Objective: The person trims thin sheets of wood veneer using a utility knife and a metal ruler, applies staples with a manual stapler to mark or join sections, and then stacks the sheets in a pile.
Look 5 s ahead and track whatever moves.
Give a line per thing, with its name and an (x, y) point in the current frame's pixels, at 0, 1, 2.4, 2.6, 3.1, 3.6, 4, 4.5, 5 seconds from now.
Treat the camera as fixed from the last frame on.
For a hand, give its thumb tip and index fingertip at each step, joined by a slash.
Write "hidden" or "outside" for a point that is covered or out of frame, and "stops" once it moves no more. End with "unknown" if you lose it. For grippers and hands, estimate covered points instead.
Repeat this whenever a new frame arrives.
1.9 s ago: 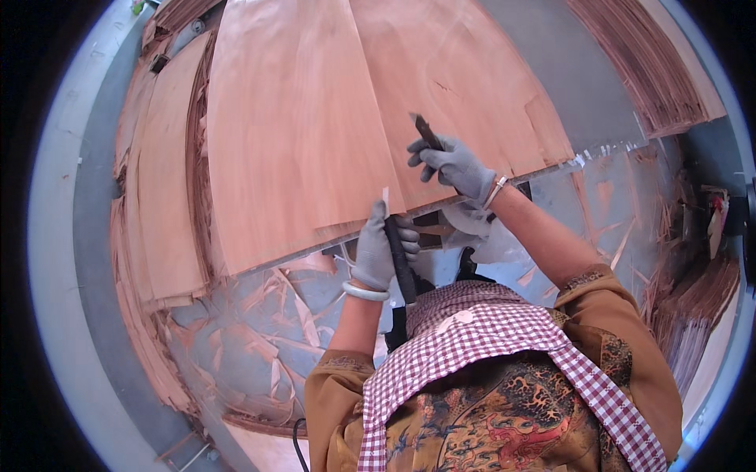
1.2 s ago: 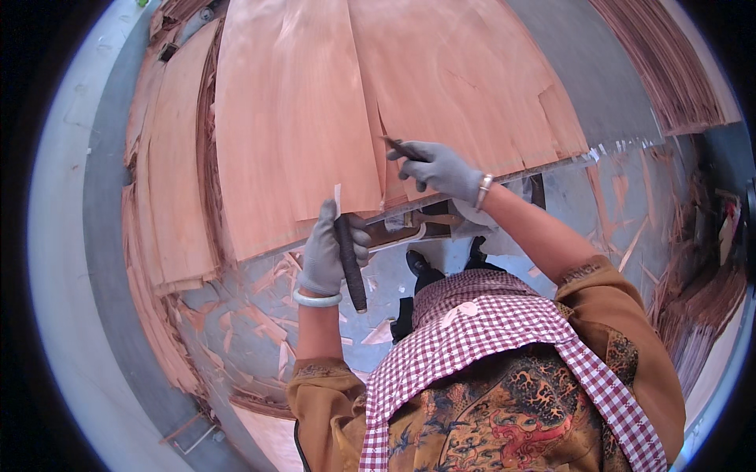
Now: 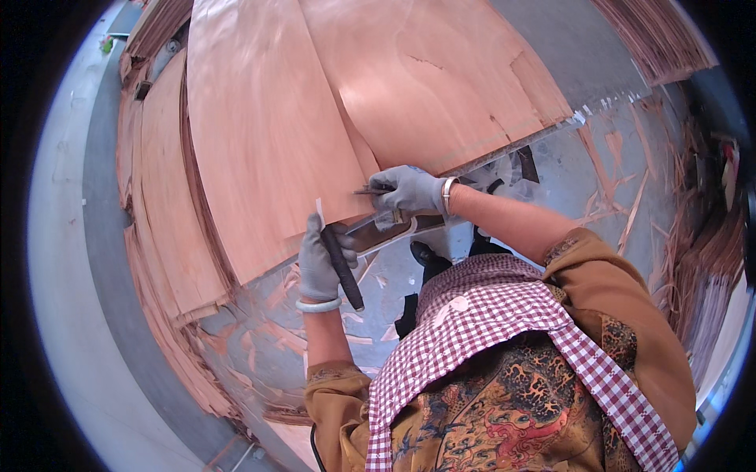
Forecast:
black utility knife: (374, 190) (599, 148) (393, 159) (398, 163) (431, 177) (452, 189) (499, 203) (529, 191) (607, 126)
long blue rod with black handle: (343, 268) (286, 272) stops
large wood veneer sheet: (266, 124) (269, 88) stops
wide cracked wood veneer sheet: (431, 77) (424, 59) stops
short strip of white tape: hidden (583, 117) (389, 178) stops
left hand: (311, 214)/(341, 231) (375, 223)/(364, 201) (399, 205)/(384, 183) (399, 203)/(382, 181) (403, 203)/(387, 179) (403, 209)/(395, 179) (475, 185)/(485, 190) (519, 196)/(522, 201) (394, 212)/(403, 210)
right hand: (375, 206)/(378, 201) (590, 137)/(586, 138) (398, 175)/(402, 182) (409, 176)/(415, 179) (446, 173)/(442, 170) (463, 195)/(463, 186) (508, 206)/(503, 192) (527, 208)/(512, 187) (595, 112)/(590, 114)

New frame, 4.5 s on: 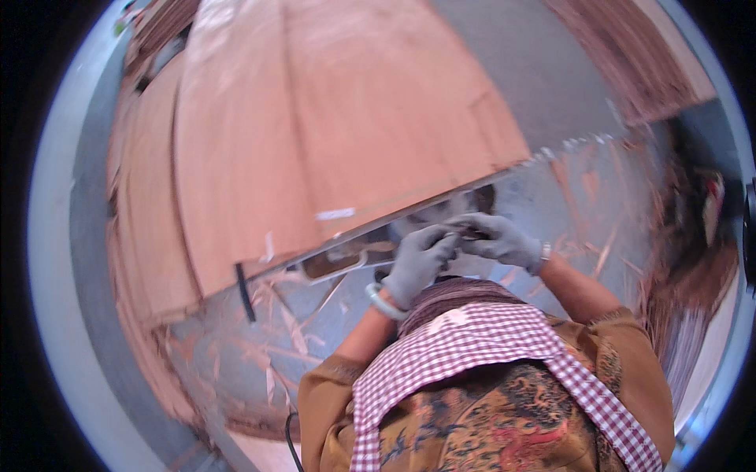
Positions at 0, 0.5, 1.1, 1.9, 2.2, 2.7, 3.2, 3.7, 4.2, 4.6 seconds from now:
black utility knife: (468, 232) (566, 166) (566, 175) (275, 293) (264, 277) (306, 281) (271, 232) (485, 12) (565, 135) (572, 181)
long blue rod with black handle: (244, 291) (244, 291) (244, 291) (244, 291) (249, 288) (288, 296) (271, 301) (597, 115) (572, 169) (571, 213)
large wood veneer sheet: (240, 130) (240, 130) (223, 123) (176, 122) (195, 112) (195, 124) (164, 172) (135, 186) (249, 75) (282, 56)
left hand: (455, 237)/(461, 242) (337, 245)/(346, 244) (231, 244)/(220, 252) (196, 234)/(199, 232) (200, 233)/(201, 232) (194, 238)/(197, 241) (229, 271)/(212, 263) (216, 321)/(229, 314) (235, 317)/(227, 308) (280, 288)/(267, 282)
right hand: (464, 249)/(452, 228) (554, 152)/(549, 154) (562, 156)/(563, 150) (257, 298)/(252, 289) (250, 287)/(246, 281) (293, 293)/(285, 282) (256, 235)/(260, 249) outside/(464, 15) (549, 133)/(554, 140) (560, 177)/(563, 185)

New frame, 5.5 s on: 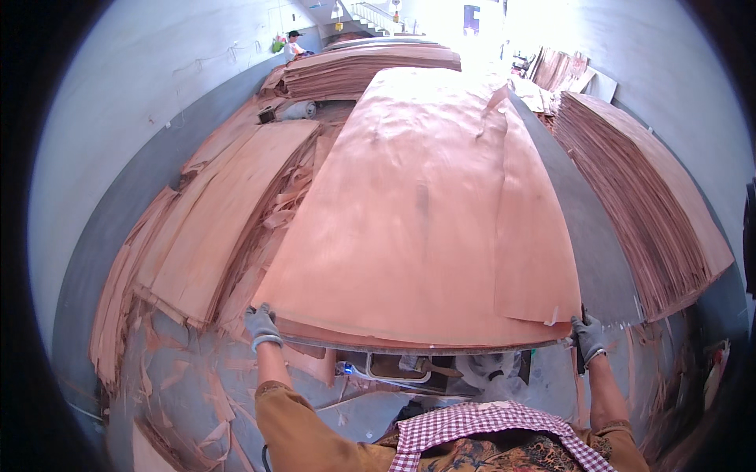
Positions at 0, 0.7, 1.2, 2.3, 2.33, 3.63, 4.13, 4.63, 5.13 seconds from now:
black utility knife: (582, 324) (588, 322) (580, 322) (604, 363) (610, 363) (581, 428) (620, 367) (611, 355) (583, 352)
long blue rod with black handle: (579, 349) (588, 351) (579, 350) (584, 270) (587, 267) (491, 232) stops
large wood veneer sheet: (425, 195) (423, 217) (417, 204) (476, 249) (480, 249) (516, 216) stops
left hand: (266, 304)/(258, 302) (268, 315)/(268, 317) (261, 330)/(260, 330) (295, 309)/(283, 299) (306, 310)/(296, 298) (410, 335)/(405, 309) (449, 309)/(445, 282) (612, 274)/(608, 259) (619, 267)/(612, 254)
right hand: (574, 316)/(575, 326) (581, 316)/(584, 327) (572, 318)/(573, 325) (596, 364)/(598, 366) (599, 364)/(600, 366) (577, 429)/(575, 431) (617, 370)/(613, 374) (609, 358)/(606, 361) (580, 348)/(577, 350)

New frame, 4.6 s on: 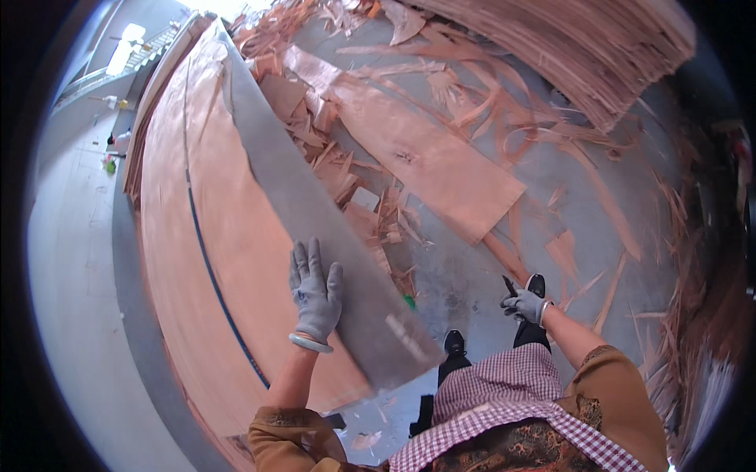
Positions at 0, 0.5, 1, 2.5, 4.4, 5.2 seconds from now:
black utility knife: (512, 293) (505, 242) (495, 228) (225, 54) (277, 34) (182, 33)
long narrow knotted veneer piece: (408, 147) (408, 147) (439, 146) (272, 21) (204, 52) (156, 72)
left hand: (335, 277)/(313, 251) (335, 261)/(311, 239) (341, 267)/(310, 248) (335, 21)/(334, 27) (236, 112)/(237, 117) (182, 203)/(186, 201)
right hand: (503, 304)/(503, 307) (496, 241)/(494, 242) (485, 224)/(482, 224) (222, 60)/(202, 64) (271, 22)/(264, 37) (178, 37)/(180, 44)

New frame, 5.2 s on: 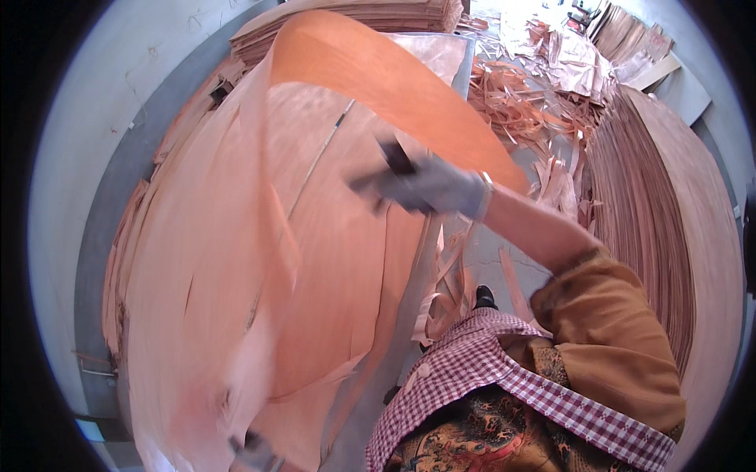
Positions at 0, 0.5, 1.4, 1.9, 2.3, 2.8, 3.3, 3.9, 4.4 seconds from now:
black utility knife: (399, 163) (530, 158) (453, 124) (459, 122) (460, 124) (476, 136) (460, 187) (445, 214) (432, 238)
long narrow knotted veneer piece: (295, 106) (395, 225) (404, 135) (402, 150) (405, 152) (377, 235) (332, 379) (348, 353) (365, 301)
left hand: (228, 437)/(230, 429) (287, 449)/(265, 450) (298, 459)/(292, 462) outside outside outside outside outside (367, 462)/outside
right hand: (380, 183)/(371, 180) (537, 135)/(511, 139) (437, 125)/(435, 121) (445, 123)/(447, 120) (451, 131)/(454, 127) (464, 133)/(462, 127) (452, 187)/(436, 182) (432, 228)/(417, 217) (434, 241)/(422, 224)

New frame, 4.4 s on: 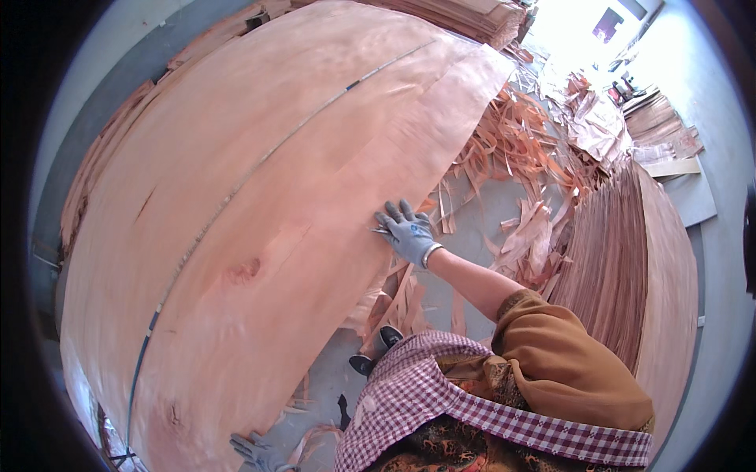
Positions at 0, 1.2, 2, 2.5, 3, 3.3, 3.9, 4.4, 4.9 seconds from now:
black utility knife: (385, 231) hidden hidden hidden hidden (207, 425) outside outside (186, 455)
long narrow knotted veneer piece: (295, 271) (190, 429) (187, 437) (190, 446) (199, 455) (202, 446) (281, 351) stops
left hand: (259, 433)/(231, 436) outside outside outside outside outside outside outside outside/(172, 469)

